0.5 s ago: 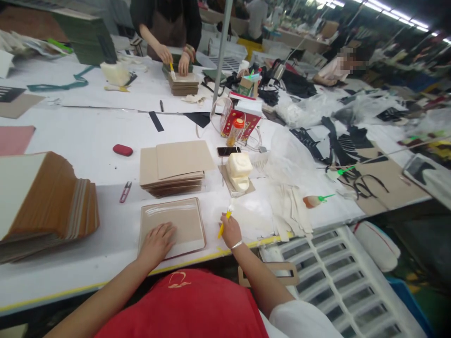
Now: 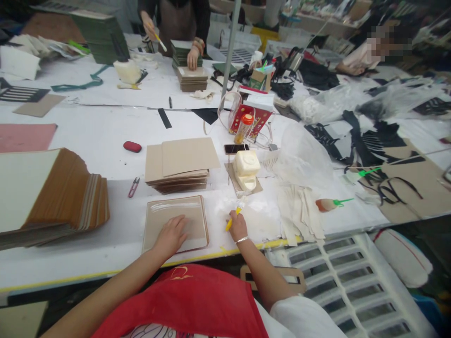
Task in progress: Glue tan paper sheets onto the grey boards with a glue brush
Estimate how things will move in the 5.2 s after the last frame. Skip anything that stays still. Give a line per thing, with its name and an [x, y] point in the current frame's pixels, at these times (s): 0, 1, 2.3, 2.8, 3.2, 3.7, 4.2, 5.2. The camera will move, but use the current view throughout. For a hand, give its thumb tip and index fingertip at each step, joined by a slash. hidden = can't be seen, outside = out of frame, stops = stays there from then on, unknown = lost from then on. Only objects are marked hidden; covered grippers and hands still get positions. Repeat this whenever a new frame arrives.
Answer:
yellow glue brush: [231, 221] [207, 209] [201, 198] [185, 211] [185, 223] [205, 217] [151, 226] [206, 244]
cream fabric strip: [255, 222] [172, 208] [164, 203] [159, 205] hidden hidden hidden hidden
grey board: [23, 185] [23, 185] [23, 185] [8, 194] [155, 226] [170, 226] [163, 231] [163, 231]
left hand: [185, 232]/[188, 221] [155, 211]/[157, 219] [132, 211]/[130, 208] [17, 236]/[24, 217] [167, 254]/[175, 245] [170, 252]/[176, 240] stops
right hand: [231, 219]/[230, 216] [199, 210]/[203, 206] [195, 200]/[200, 194] [172, 215]/[177, 210] [178, 225]/[180, 221] [196, 217]/[200, 208] [144, 229]/[144, 232] [199, 242]/[199, 247]

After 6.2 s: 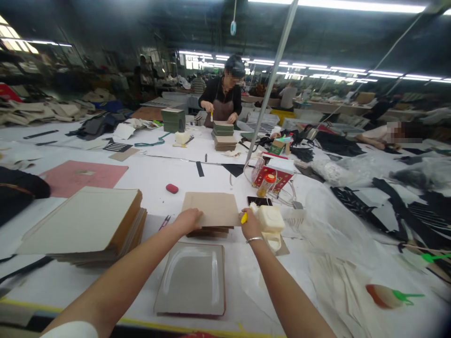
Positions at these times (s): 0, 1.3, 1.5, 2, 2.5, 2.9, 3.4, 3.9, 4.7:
yellow glue brush: [247, 215] [242, 209] [236, 251] [220, 276] [221, 273] [221, 272] [221, 269] [223, 269] [215, 255]
tan paper sheet: [214, 209] [204, 209] [196, 247] [189, 272] [191, 270] [191, 269] [190, 270] [192, 271] [193, 274]
left hand: [199, 228]/[202, 217] [176, 223]/[174, 214] [164, 248]/[168, 250] [162, 271]/[160, 279] [164, 270]/[161, 279] [166, 270]/[161, 279] [166, 271]/[161, 278] [167, 271]/[161, 280] [178, 282]/[182, 268]
right hand: [242, 214]/[242, 213] [229, 210]/[235, 207] [226, 249]/[231, 248] [214, 272]/[217, 272] [215, 269]/[219, 269] [216, 268]/[221, 268] [215, 267]/[220, 266] [217, 268]/[222, 267] [208, 249]/[207, 246]

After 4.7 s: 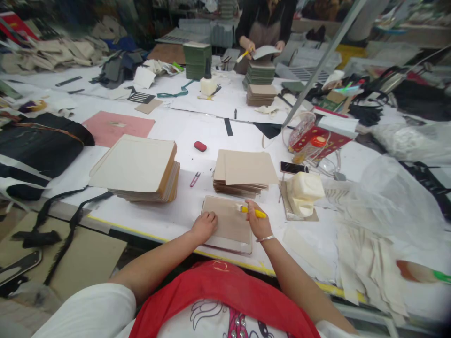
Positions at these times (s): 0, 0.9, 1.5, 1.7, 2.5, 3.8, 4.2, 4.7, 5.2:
yellow glue brush: [254, 212] [296, 247] [286, 255] [297, 252] [288, 240] [259, 219] [252, 209] [252, 208] [247, 213]
cream fabric strip: [290, 247] [290, 247] [290, 247] [327, 262] [290, 237] [235, 207] [229, 201] [230, 201] [232, 203]
left hand: [216, 227]/[218, 218] [221, 231]/[220, 222] [221, 232]/[220, 222] [221, 233]/[219, 223] [277, 230]/[272, 228] [216, 202]/[215, 205] [210, 201]/[208, 206] [211, 200]/[208, 206] [217, 209]/[221, 204]
right hand: [249, 206]/[245, 203] [292, 242]/[292, 238] [288, 255]/[283, 249] [293, 248]/[294, 246] [281, 235]/[281, 233] [252, 217]/[255, 215] [246, 207]/[250, 205] [247, 206]/[249, 205] [246, 214]/[244, 209]

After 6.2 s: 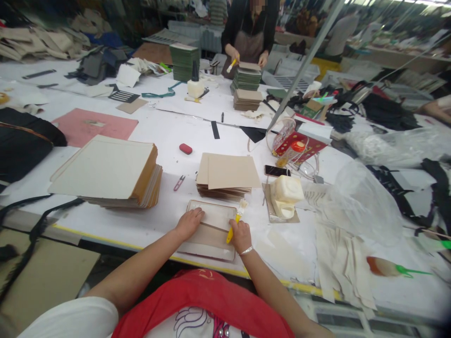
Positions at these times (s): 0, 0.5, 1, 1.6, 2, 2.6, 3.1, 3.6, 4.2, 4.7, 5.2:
yellow glue brush: [233, 226] [284, 258] [284, 247] [236, 241] [251, 229] [203, 212] [247, 213] [239, 278] [257, 242] [248, 244] [243, 226]
grey board: [106, 167] [106, 167] [98, 169] [206, 226] [208, 229] stops
cream fabric strip: hidden hidden hidden hidden hidden hidden [287, 254] [287, 254] [289, 255] [244, 240] [217, 224]
left hand: [198, 219]/[203, 214] [178, 218]/[181, 207] [111, 203]/[118, 198] [216, 266]/[222, 257] [212, 260]/[215, 244] [212, 253]/[214, 248] [213, 259]/[217, 246] [214, 258]/[218, 247] [213, 258]/[217, 247] [234, 231]/[231, 235] [199, 217]/[196, 222]
right hand: [235, 228]/[231, 224] [280, 261]/[274, 251] [276, 245]/[274, 234] [232, 242]/[233, 238] [246, 226]/[244, 217] [196, 212]/[196, 214] [240, 208]/[238, 212] [235, 278]/[232, 268] [256, 244]/[253, 241] [240, 244]/[240, 238] [236, 225]/[237, 223]

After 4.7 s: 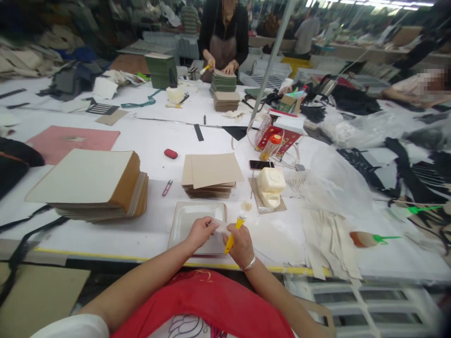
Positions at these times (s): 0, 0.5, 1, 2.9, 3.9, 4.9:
yellow glue brush: [234, 234] [230, 218] [235, 208] [250, 222] [226, 216] [224, 215]
cream fabric strip: [223, 227] [199, 217] [199, 199] hidden hidden hidden
tan paper sheet: [217, 170] [217, 170] [217, 170] [211, 215] [200, 223] [198, 223]
left hand: [220, 224]/[218, 228] [185, 215]/[184, 221] [185, 207]/[185, 211] [204, 225]/[201, 208] [176, 213]/[175, 220] [175, 210]/[173, 213]
right hand: [227, 235]/[227, 230] [222, 219]/[224, 216] [227, 206]/[231, 205] [234, 221]/[241, 214] [221, 215]/[222, 214] [220, 215]/[223, 213]

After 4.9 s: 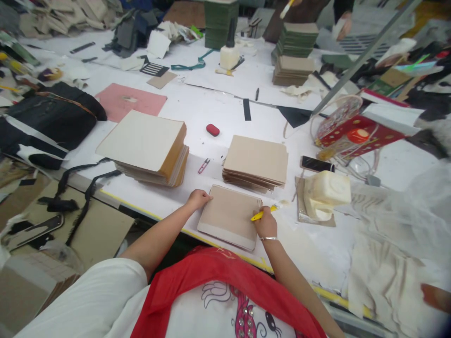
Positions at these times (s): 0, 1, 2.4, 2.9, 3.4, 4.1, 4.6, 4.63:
yellow glue brush: [261, 214] [236, 195] [285, 218] [285, 231] [276, 222] [262, 206] stops
cream fabric strip: hidden [307, 249] [314, 253] [267, 228] [243, 210] [236, 197] stops
left hand: [211, 193]/[208, 195] [232, 228]/[236, 218] [237, 229]/[238, 221] [269, 222]/[266, 216] [225, 202]/[223, 204] [217, 191]/[213, 197] stops
right hand: [256, 213]/[260, 211] [232, 191]/[230, 194] [283, 223]/[280, 219] [272, 237]/[275, 227] [268, 221]/[271, 218] [256, 204]/[260, 201] stops

